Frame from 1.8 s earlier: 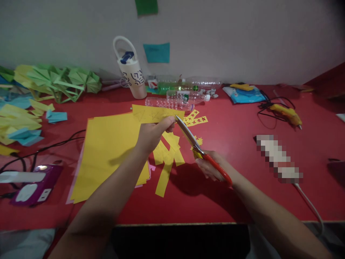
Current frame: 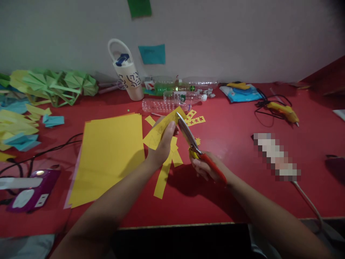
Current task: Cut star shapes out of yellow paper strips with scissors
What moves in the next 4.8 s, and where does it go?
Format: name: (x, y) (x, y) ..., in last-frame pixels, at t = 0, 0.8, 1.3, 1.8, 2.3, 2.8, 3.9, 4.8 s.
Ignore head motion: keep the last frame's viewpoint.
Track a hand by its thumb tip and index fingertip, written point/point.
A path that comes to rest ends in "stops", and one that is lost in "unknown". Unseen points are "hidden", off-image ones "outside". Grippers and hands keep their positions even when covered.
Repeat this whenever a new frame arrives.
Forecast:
yellow paper strip with drawn stars: (163, 127) (165, 131) (165, 131) (163, 128) (155, 115) (154, 112) (153, 105) (158, 100)
left hand: (175, 118)/(176, 132) (178, 120)/(179, 131) (178, 121)/(179, 131) (173, 120)/(176, 131) (164, 116)/(169, 126) (165, 116)/(168, 125) (164, 117)/(165, 123) (162, 117)/(163, 120)

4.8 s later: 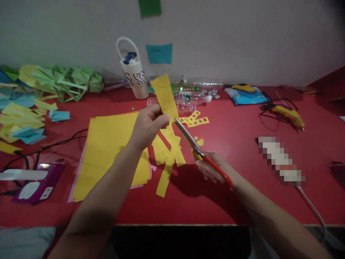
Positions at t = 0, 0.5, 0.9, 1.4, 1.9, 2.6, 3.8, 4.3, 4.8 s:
yellow paper strip with drawn stars: (165, 99) (166, 98) (165, 99) (163, 110) (164, 114) (165, 111) (173, 100) (173, 101) (181, 101)
left hand: (169, 116)/(169, 119) (169, 116)/(170, 119) (169, 117)/(170, 118) (177, 119)/(174, 126) (178, 119)/(175, 130) (177, 119)/(175, 127) (172, 117)/(168, 123) (172, 118)/(168, 124) (171, 116)/(165, 122)

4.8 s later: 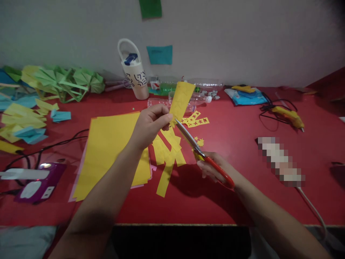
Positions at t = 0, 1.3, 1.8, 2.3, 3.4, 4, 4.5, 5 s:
yellow paper strip with drawn stars: (181, 101) (185, 108) (181, 104) (181, 108) (180, 118) (180, 117) (172, 105) (171, 105)
left hand: (172, 117)/(166, 122) (171, 116)/(169, 123) (170, 116)/(166, 122) (170, 119)/(165, 123) (167, 123)/(164, 129) (167, 123)/(164, 128) (168, 122)/(161, 123) (171, 121)/(166, 123)

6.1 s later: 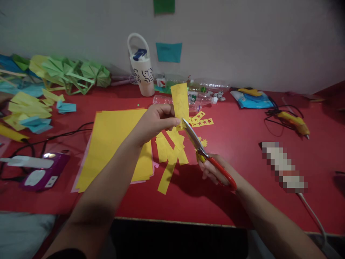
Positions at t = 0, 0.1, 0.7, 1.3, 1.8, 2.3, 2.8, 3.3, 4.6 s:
yellow paper strip with drawn stars: (181, 104) (181, 104) (182, 105) (193, 110) (212, 105) (207, 118) (202, 129) (200, 131) (197, 134)
left hand: (180, 122)/(176, 124) (179, 122)/(176, 124) (179, 121)/(171, 125) (173, 107)/(171, 110) (189, 117)/(185, 122) (183, 116)/(181, 118) (181, 120)/(178, 123) (179, 123)/(176, 125) (178, 124)/(175, 127)

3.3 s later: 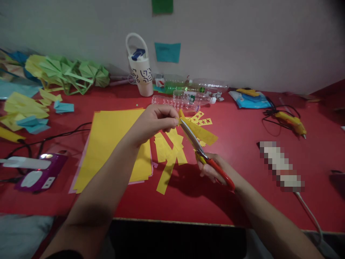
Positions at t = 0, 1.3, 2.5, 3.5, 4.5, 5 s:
yellow paper strip with drawn stars: (199, 131) (196, 134) (204, 122) (203, 128) (203, 112) (207, 114)
left hand: (177, 123)/(175, 126) (176, 124)/(174, 127) (182, 122)/(177, 124) (179, 124)/(173, 127) (185, 122)/(178, 127) (185, 122)/(176, 128)

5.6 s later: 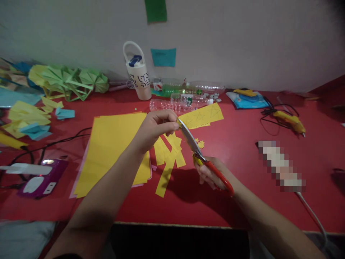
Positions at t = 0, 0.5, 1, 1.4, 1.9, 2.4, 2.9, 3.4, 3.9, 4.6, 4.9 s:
scissors with red and yellow handles: (202, 158) (206, 151) (216, 135) (235, 130) (229, 131) (206, 133) (206, 133) (196, 154) (197, 157) stops
yellow paper strip with drawn stars: (201, 117) (184, 130) (200, 148) (209, 135) (202, 138) (192, 153) (180, 142) (168, 130) (170, 133) stops
small yellow paper star: (179, 124) (181, 126) (195, 140) (192, 141) hidden hidden hidden hidden hidden hidden hidden
left hand: (180, 126)/(172, 131) (181, 129)/(175, 131) (194, 142)/(187, 144) (188, 143)/(187, 145) (204, 153)/(200, 146) (189, 151)/(189, 152) (184, 141)/(181, 142) (170, 133)/(169, 136) (172, 135)/(172, 139) stops
right hand: (196, 165)/(201, 173) (199, 158)/(201, 167) (202, 147)/(208, 149) (214, 139)/(220, 141) (208, 141)/(215, 142) (192, 144)/(201, 149) (197, 139)/(202, 150) (189, 170)/(202, 168) (189, 168)/(203, 170) stops

